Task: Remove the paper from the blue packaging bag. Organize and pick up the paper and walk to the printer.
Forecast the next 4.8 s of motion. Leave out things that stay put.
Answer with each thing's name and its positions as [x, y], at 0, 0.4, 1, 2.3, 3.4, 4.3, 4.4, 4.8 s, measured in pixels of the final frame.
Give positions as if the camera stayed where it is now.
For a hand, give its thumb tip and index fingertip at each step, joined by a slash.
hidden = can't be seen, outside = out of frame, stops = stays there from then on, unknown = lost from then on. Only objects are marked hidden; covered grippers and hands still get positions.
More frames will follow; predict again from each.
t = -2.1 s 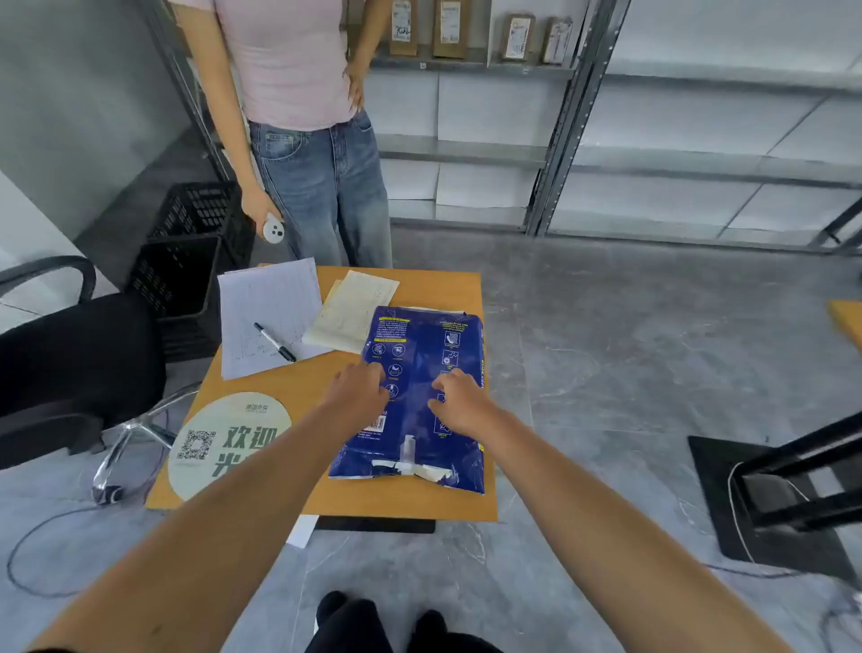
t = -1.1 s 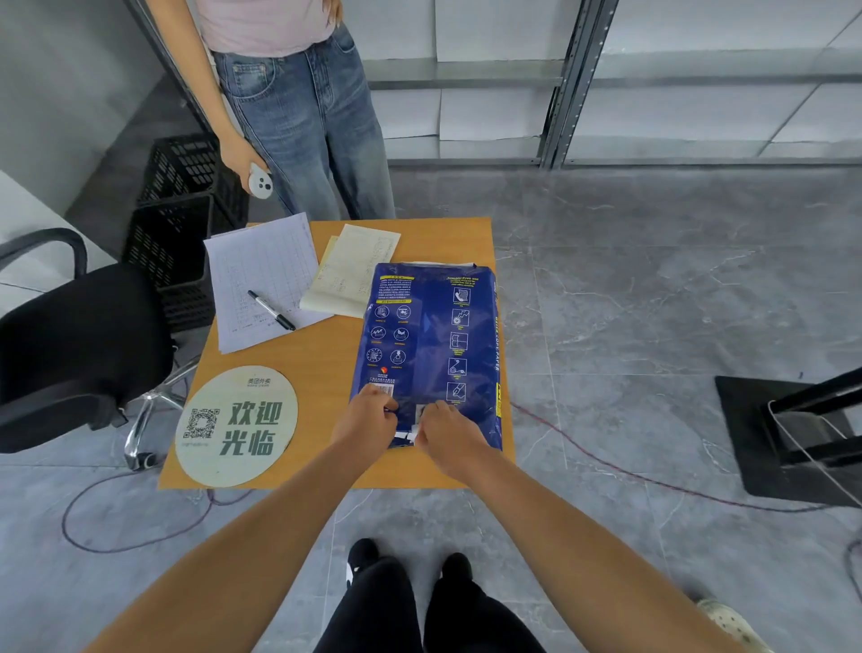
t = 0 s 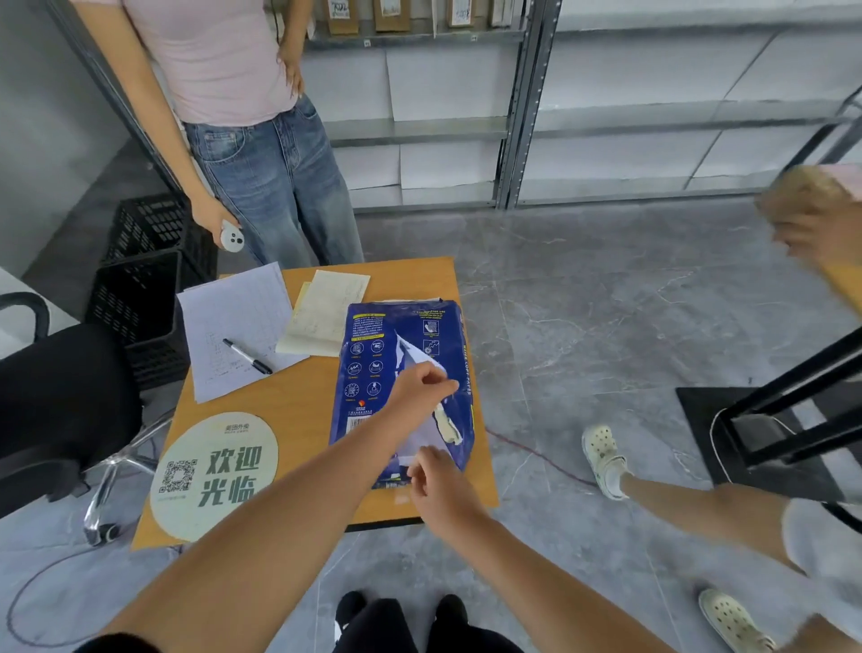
blue paper packaging bag: [403, 386] [402, 384] [408, 374] [406, 370] [402, 354] stops
stack of white paper: [423, 434] [423, 434] [423, 434] [423, 434] [399, 443] [399, 451] [399, 453] [381, 497]
left hand: [455, 385]/[447, 389] [436, 418]/[430, 435] [334, 443]/[343, 425] [325, 455]/[330, 451] [340, 493]/[345, 489] [336, 452]/[341, 470] [336, 457]/[339, 476] [302, 507]/[298, 539]
right hand: [421, 478]/[412, 478] [450, 466]/[448, 424] [474, 439]/[472, 444] [459, 433]/[459, 435] [452, 450]/[453, 458] [438, 439]/[443, 447] [442, 443]/[445, 449] [422, 505]/[430, 499]

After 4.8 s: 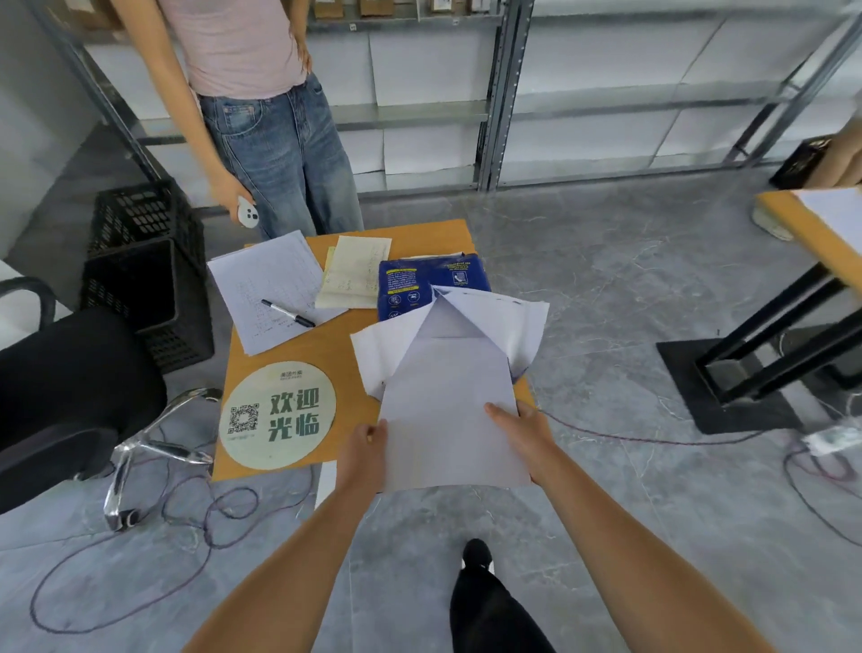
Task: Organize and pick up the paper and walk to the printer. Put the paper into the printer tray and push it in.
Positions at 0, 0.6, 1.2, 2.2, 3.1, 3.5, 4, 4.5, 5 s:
stack of white paper: [447, 408] [433, 508] hidden hidden hidden hidden hidden hidden hidden
left hand: [381, 420]/[382, 445] [353, 469]/[372, 473] outside unknown
right hand: [485, 409]/[488, 407] [518, 500]/[519, 497] unknown

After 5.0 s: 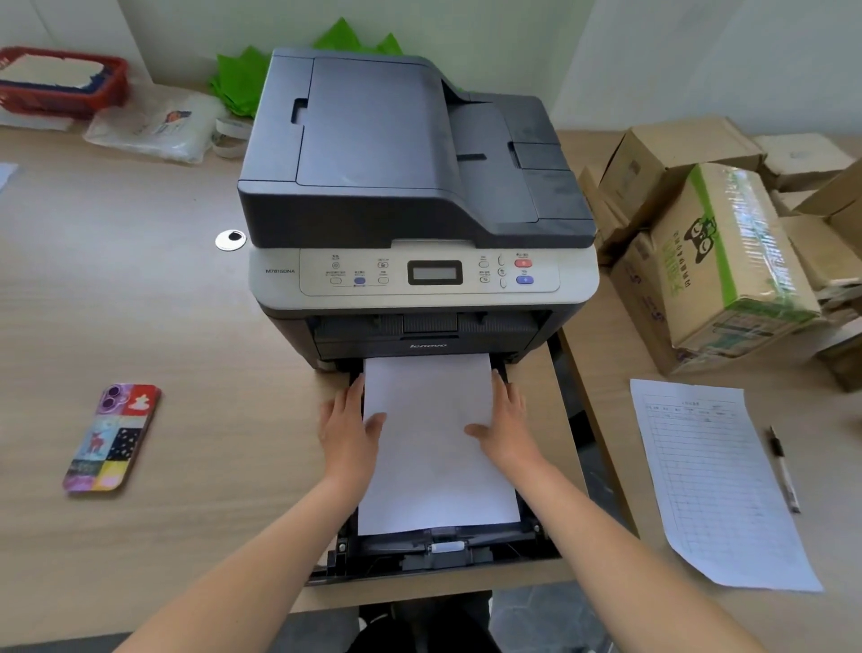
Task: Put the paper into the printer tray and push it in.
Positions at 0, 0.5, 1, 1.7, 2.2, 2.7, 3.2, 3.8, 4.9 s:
stack of white paper: [434, 442] [418, 487] [402, 645] [402, 645] [402, 645] [402, 645] [402, 645] hidden hidden
black printer paper tray: [436, 525] [436, 525] [436, 525] [438, 522] [439, 507] [429, 447] [429, 402] [427, 369] [427, 367]
left hand: [379, 411]/[358, 375] [417, 515]/[371, 412] [344, 468]/[347, 461] [369, 502]/[355, 458] [393, 562]/[370, 442] [402, 471]/[399, 448] [388, 445]/[397, 423] [392, 400]/[389, 380] [386, 376]/[392, 351]
right hand: [467, 424]/[496, 368] [450, 513]/[475, 407] [530, 441]/[523, 432] [511, 481]/[508, 474] [515, 465]/[520, 435] [492, 478]/[463, 484] [494, 432]/[475, 414] [485, 386]/[482, 376] [467, 380]/[459, 365]

